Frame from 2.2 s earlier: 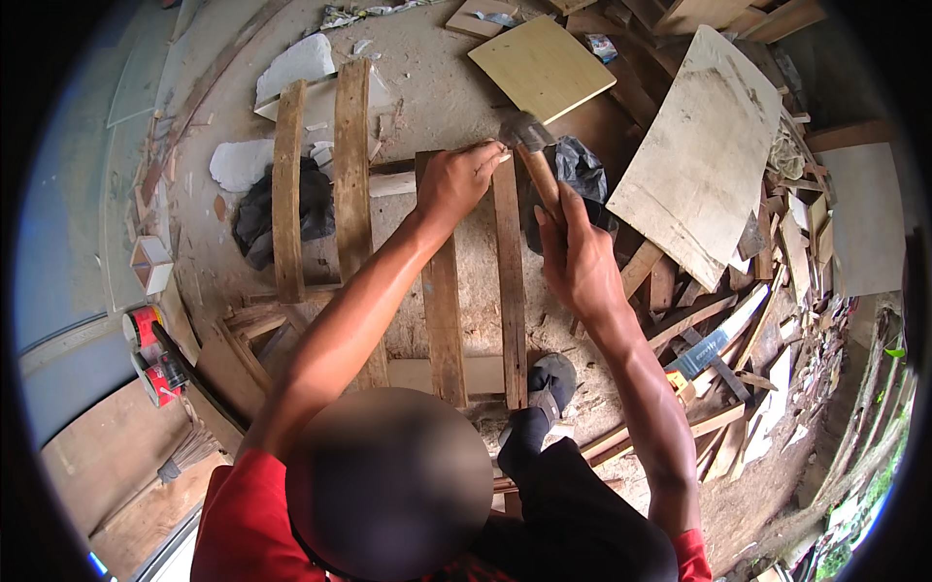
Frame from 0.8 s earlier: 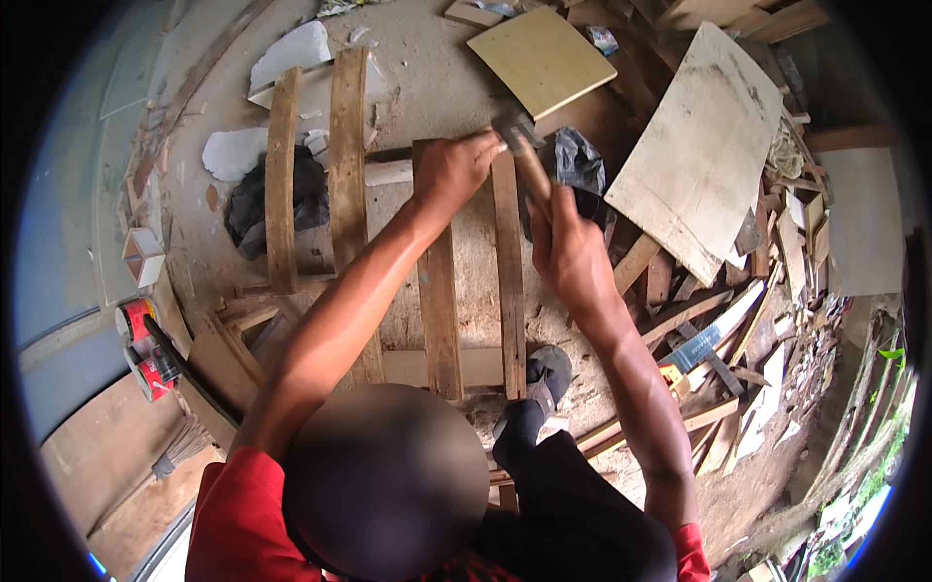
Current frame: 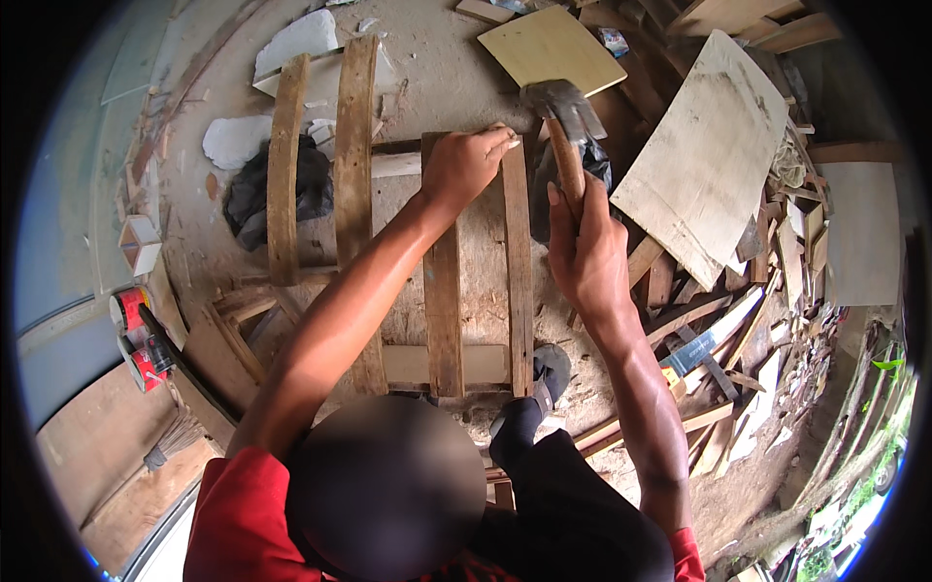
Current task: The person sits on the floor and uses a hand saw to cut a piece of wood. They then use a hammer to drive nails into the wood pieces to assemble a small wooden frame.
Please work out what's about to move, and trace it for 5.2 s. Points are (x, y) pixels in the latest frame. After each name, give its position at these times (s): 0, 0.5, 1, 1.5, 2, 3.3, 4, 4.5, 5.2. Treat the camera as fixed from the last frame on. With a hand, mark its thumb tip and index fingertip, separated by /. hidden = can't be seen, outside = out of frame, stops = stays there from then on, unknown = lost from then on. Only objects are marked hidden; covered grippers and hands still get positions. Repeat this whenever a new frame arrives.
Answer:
claw hammer with wooden handle: (569, 167) (562, 225) (530, 261) (560, 304) (563, 334) (626, 323) (583, 272) (582, 305) (431, 578)
narrow brown wooden slat: (518, 266) (520, 269) (482, 278) (412, 328) (393, 310) (370, 290) (379, 188) (344, 292) (159, 478)
left hand: (515, 142)/(512, 134) (510, 142)/(507, 127) (474, 211)/(489, 216) (409, 277)/(447, 281) (426, 302)/(413, 282) (409, 288)/(383, 267) (439, 183)/(426, 140) (387, 277)/(360, 249) (176, 485)/(139, 440)
right hand: (553, 209)/(572, 183) (518, 249)/(551, 245) (483, 289)/(513, 288) (520, 322)/(527, 324) (539, 348)/(535, 351) (609, 337)/(596, 322) (568, 305)/(576, 282) (558, 334)/(571, 305) outside/(490, 538)

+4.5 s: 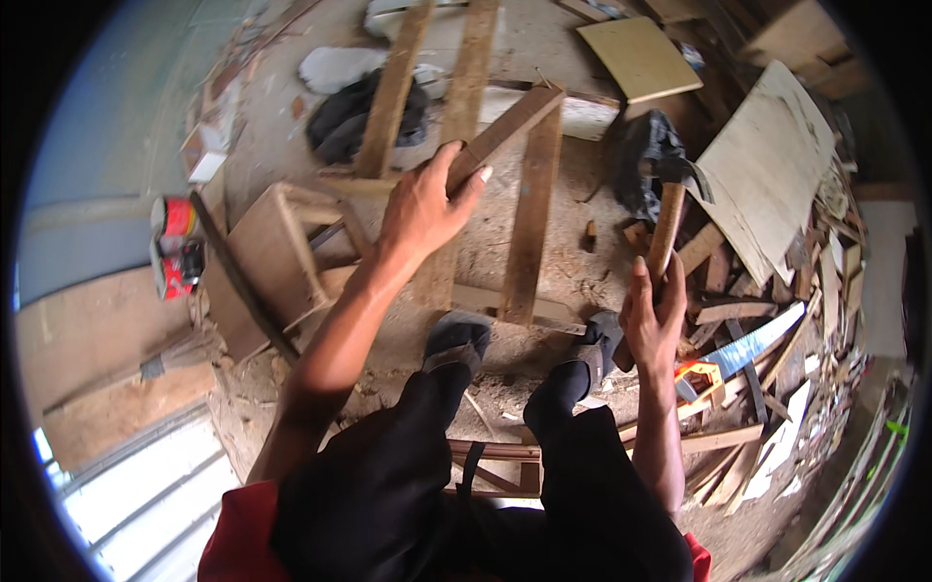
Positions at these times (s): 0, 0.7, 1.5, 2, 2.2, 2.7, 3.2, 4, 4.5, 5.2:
claw hammer with wooden handle: (663, 243) (666, 243) (545, 443) (485, 419) (441, 408) (409, 379) (282, 302) (283, 285) (344, 342) (294, 344)
narrow brown wooden slat: (437, 186) (152, 322) (270, 334) (272, 301) (269, 303) (264, 316) (263, 317) (268, 315) (267, 313) (170, 319)
long dark strip: (240, 284) (240, 284) (240, 284) (240, 284) (240, 284) (240, 284) (240, 284) (240, 284) (266, 275) (261, 275)
left hand: (488, 175)/(462, 154) (171, 322)/(151, 265) (292, 324)/(274, 288) (291, 279)/(270, 252) (302, 270)/(285, 244) (297, 276)/(285, 257) (301, 275)/(291, 255) (301, 273)/(290, 254) (299, 276)/(281, 254) (169, 296)/(148, 281)
right hand: (641, 263)/(649, 247) (638, 385)/(680, 283) (519, 487)/(537, 459) (474, 455)/(493, 436) (434, 449)/(452, 421) (408, 416)/(420, 399) (294, 345)/(312, 327) (293, 315)/(315, 290) (317, 380)/(349, 358) (291, 377)/(305, 369)

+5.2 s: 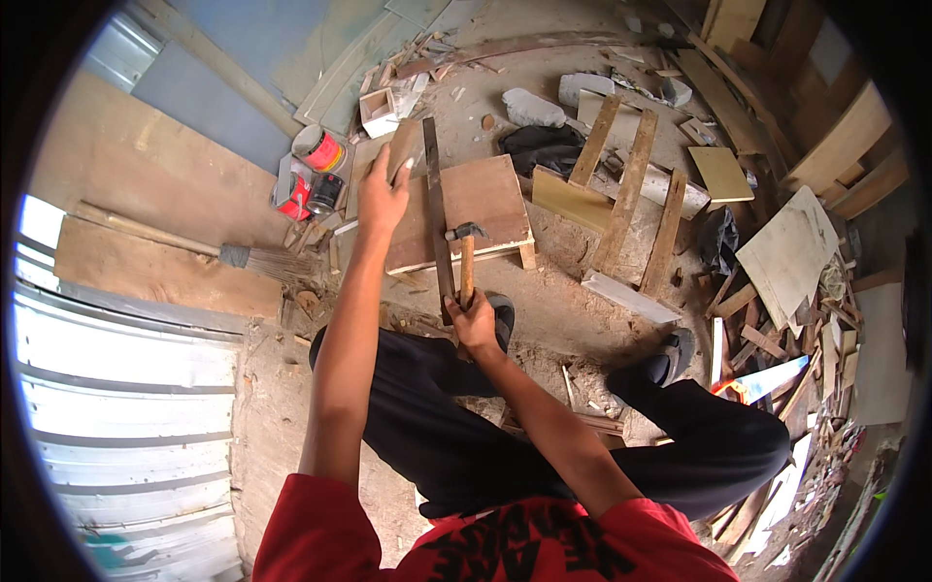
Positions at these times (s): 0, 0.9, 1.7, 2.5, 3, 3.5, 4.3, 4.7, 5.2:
claw hammer with wooden handle: (467, 272) (595, 290) (576, 265) (529, 234) (538, 190) (534, 223) (536, 205) (512, 147) (541, 190)
narrow brown wooden slat: (384, 186) (434, 251) (454, 246) (437, 246) stops
long dark strip: (438, 218) (557, 226) stops
left hand: (408, 166)/(386, 146) (484, 226)/(475, 202) (511, 232)/(504, 213) stops
right hand: (449, 299)/(462, 299) (576, 313)/(586, 314) (570, 290)/(575, 298) (538, 260)/(547, 257) (528, 225)/(536, 222) (542, 253)/(550, 253) (540, 239)/(553, 254) (515, 192)/(518, 205) (553, 215)/(562, 246)

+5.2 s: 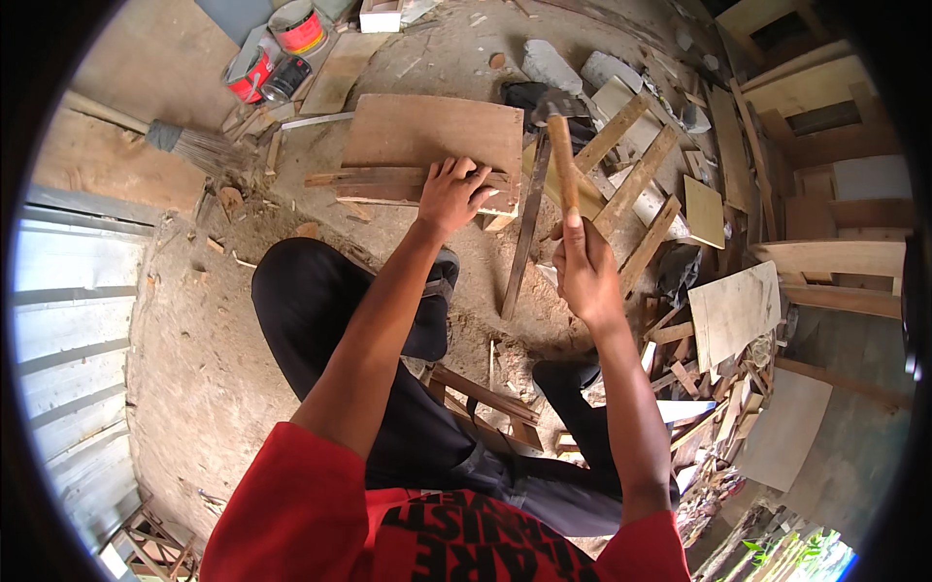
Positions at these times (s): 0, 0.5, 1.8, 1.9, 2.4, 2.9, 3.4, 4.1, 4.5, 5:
claw hammer with wooden handle: (566, 178) (576, 310) (662, 373) (663, 373) (663, 372) (659, 369) (669, 369) (629, 342) (597, 334) (595, 334)
narrow brown wooden slat: (408, 179) (413, 181) (593, 365) (592, 366) (591, 373) (587, 362) (580, 379) (548, 353) (552, 330) (566, 309)
left hand: (489, 192)/(487, 168) (488, 195)/(486, 168) (584, 366)/(591, 345) (583, 363)/(592, 346) (586, 358)/(603, 358) (589, 368)/(600, 341) (599, 360)/(590, 369) (585, 330)/(583, 322) (581, 278)/(578, 273) (597, 264)/(592, 255)
right hand: (572, 214)/(560, 243) (568, 334)/(561, 352) (598, 387)/(628, 377) (597, 388)/(628, 378) (593, 394)/(627, 377) (591, 385)/(626, 367) (623, 363)/(638, 359) (593, 344)/(597, 349) (551, 352)/(562, 349) (554, 353)/(563, 346)

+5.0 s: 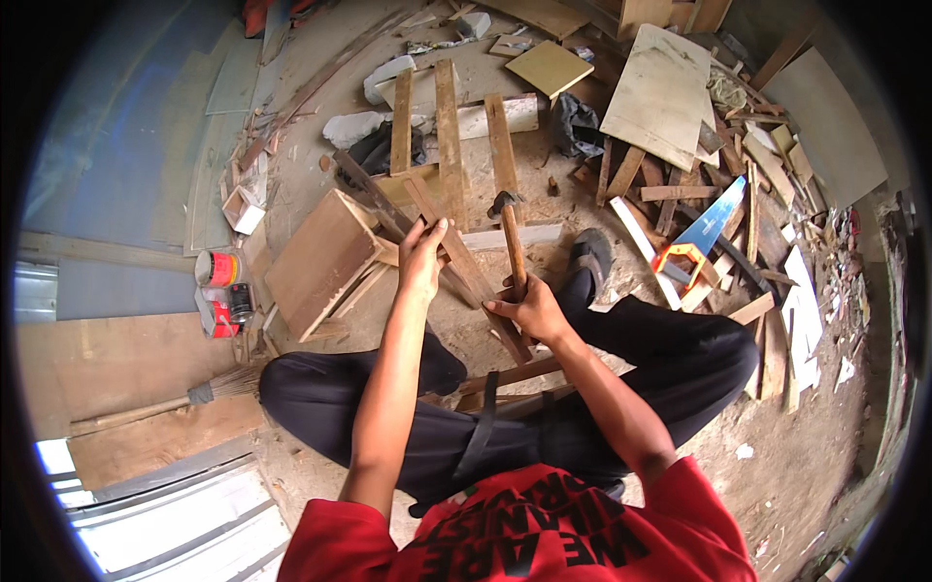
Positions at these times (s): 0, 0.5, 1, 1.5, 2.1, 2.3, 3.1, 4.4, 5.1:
claw hammer with wooden handle: (515, 255) (622, 209) (610, 176) (582, 165) (588, 104) (599, 70) (570, 99) (569, 108) (567, 112)
narrow brown wooden slat: (465, 266) (540, 184) (542, 171) (540, 167) (543, 165) (550, 165) (541, 161) stops
left hand: (439, 218)/(442, 214) (529, 142)/(531, 148) (538, 132)/(533, 137) (533, 128)/(525, 131) (541, 125)/(543, 136) (545, 122)/(547, 133) (550, 135)/(543, 137) stops
right hand: (490, 303)/(508, 288) (587, 242)/(600, 249) (578, 198)/(585, 206) (553, 185)/(559, 198) (580, 120)/(580, 145) (590, 80)/(593, 101) (569, 110)/(570, 136) (575, 124)/(576, 148) (572, 129)/(573, 152)

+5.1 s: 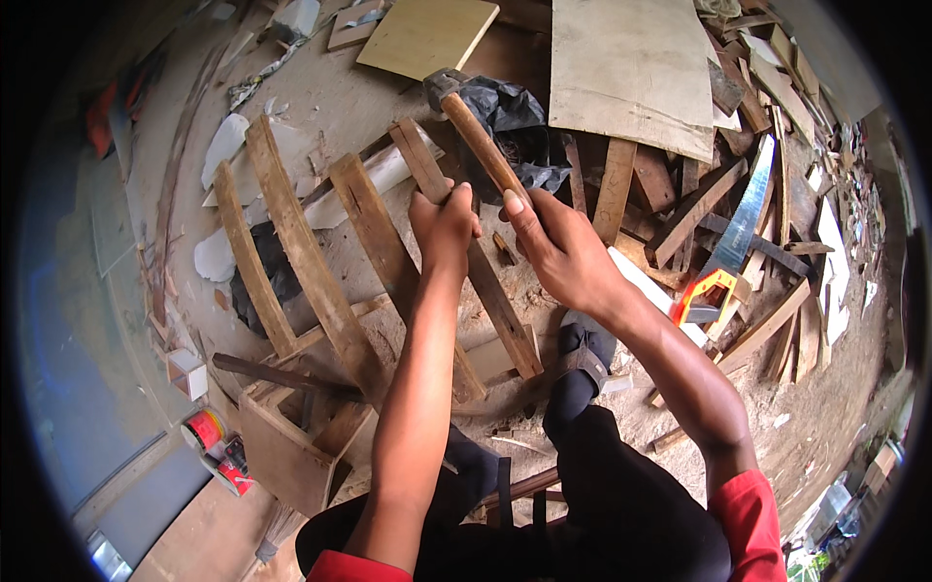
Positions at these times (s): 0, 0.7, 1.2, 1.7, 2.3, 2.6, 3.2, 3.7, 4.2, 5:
claw hammer with wooden handle: (488, 153) (436, 140) (444, 133) (451, 108) (455, 152) (462, 84) (518, 121) (519, 137) (547, 186) (542, 256)
narrow brown wooden slat: (467, 250) (477, 245) (480, 244) (473, 245) (474, 245) (476, 242) (473, 242) (480, 247) (478, 247) (495, 234)
left hand: (466, 184)/(453, 183) (470, 186)/(462, 188) (473, 185)/(466, 190) (472, 186)/(465, 189) (467, 183)/(461, 187) (472, 188)/(470, 196) (406, 128)/(382, 124) (423, 118)/(410, 132) (410, 129)/(400, 118) (483, 277)/(446, 209)
right hand: (510, 201)/(524, 232) (466, 178)/(494, 188) (471, 177)/(501, 189) (484, 168)/(497, 188) (485, 171)/(511, 193) (477, 148)/(500, 176) (516, 165)/(539, 189) (517, 180)/(540, 206) (523, 237)/(544, 249) (521, 324)/(542, 313)

